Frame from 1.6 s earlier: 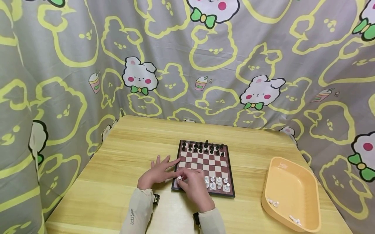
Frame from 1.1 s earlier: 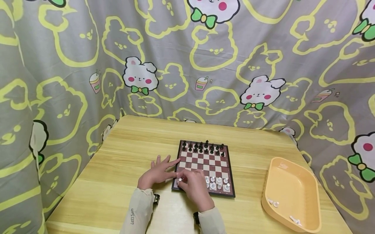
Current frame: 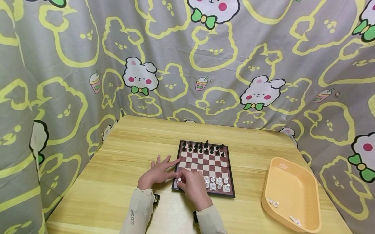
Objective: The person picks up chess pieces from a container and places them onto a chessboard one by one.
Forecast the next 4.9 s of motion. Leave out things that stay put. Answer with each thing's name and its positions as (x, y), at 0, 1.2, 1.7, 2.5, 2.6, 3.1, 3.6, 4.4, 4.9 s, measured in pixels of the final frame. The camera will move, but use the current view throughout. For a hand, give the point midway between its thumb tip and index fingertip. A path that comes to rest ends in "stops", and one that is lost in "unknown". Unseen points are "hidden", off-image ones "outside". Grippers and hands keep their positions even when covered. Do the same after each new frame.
white chess knight: (275, 204) hidden hidden hidden hidden (275, 204) (285, 193) (283, 185) (271, 180)
right hand: (178, 183) (255, 175) (270, 194) (272, 206) (273, 206) (275, 199) (287, 192) (285, 185) (272, 180)

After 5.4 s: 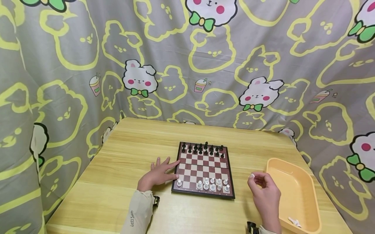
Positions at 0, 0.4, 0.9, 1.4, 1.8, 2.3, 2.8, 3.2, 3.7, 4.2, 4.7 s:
white chess knight: (253, 176) (240, 175) (225, 174) (211, 174) (205, 174) (198, 174) (190, 175) (184, 177) (187, 173) (186, 175) (185, 178)
right hand: (253, 178) (240, 176) (225, 176) (211, 177) (205, 177) (198, 177) (189, 178) (183, 180) (186, 176) (185, 178) (183, 180)

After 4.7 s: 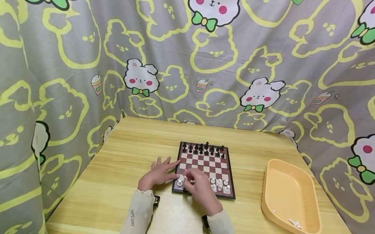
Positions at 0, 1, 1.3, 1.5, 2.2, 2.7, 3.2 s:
white chess knight: (186, 178) (185, 183) stops
right hand: (184, 180) (184, 185) (184, 186) (184, 186) (183, 183) (230, 174) unknown

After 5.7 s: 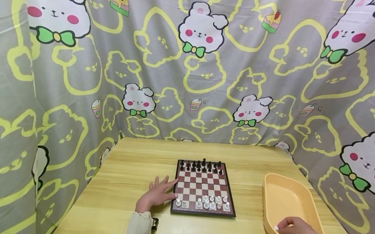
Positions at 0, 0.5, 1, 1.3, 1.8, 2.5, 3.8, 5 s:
white chess pawn: hidden hidden (288, 212) (288, 205) (279, 198) (259, 191) (215, 187) (201, 187)

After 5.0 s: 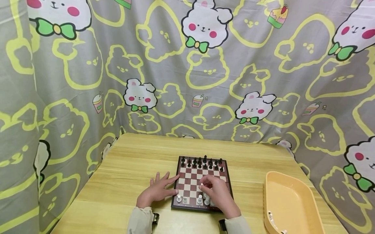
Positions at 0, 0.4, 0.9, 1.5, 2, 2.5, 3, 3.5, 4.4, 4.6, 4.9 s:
white chess pawn: (202, 185) (199, 188) (201, 189) (199, 192) stops
white chess pawn: (270, 215) (270, 215) (270, 215) (270, 215) (270, 215) (270, 215) hidden hidden hidden hidden (274, 207)
right hand: (200, 187) (199, 191) (199, 193) (199, 195) (200, 196) (200, 194) (225, 185) (267, 200) (267, 217) (268, 216) (274, 211)

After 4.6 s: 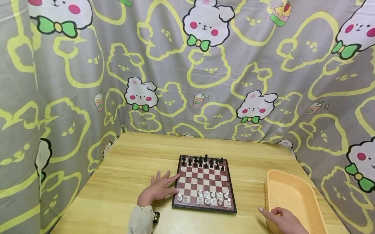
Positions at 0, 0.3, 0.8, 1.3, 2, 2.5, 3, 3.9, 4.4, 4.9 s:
white chess pawn: hidden (275, 207) (283, 208) (271, 187) (243, 179) (223, 174) (209, 175) (193, 186) (193, 190) (193, 191)
right hand: (269, 216) (275, 211) (284, 205) (269, 186) (241, 179) (221, 176) (207, 178) (191, 190) (192, 193) (193, 194)

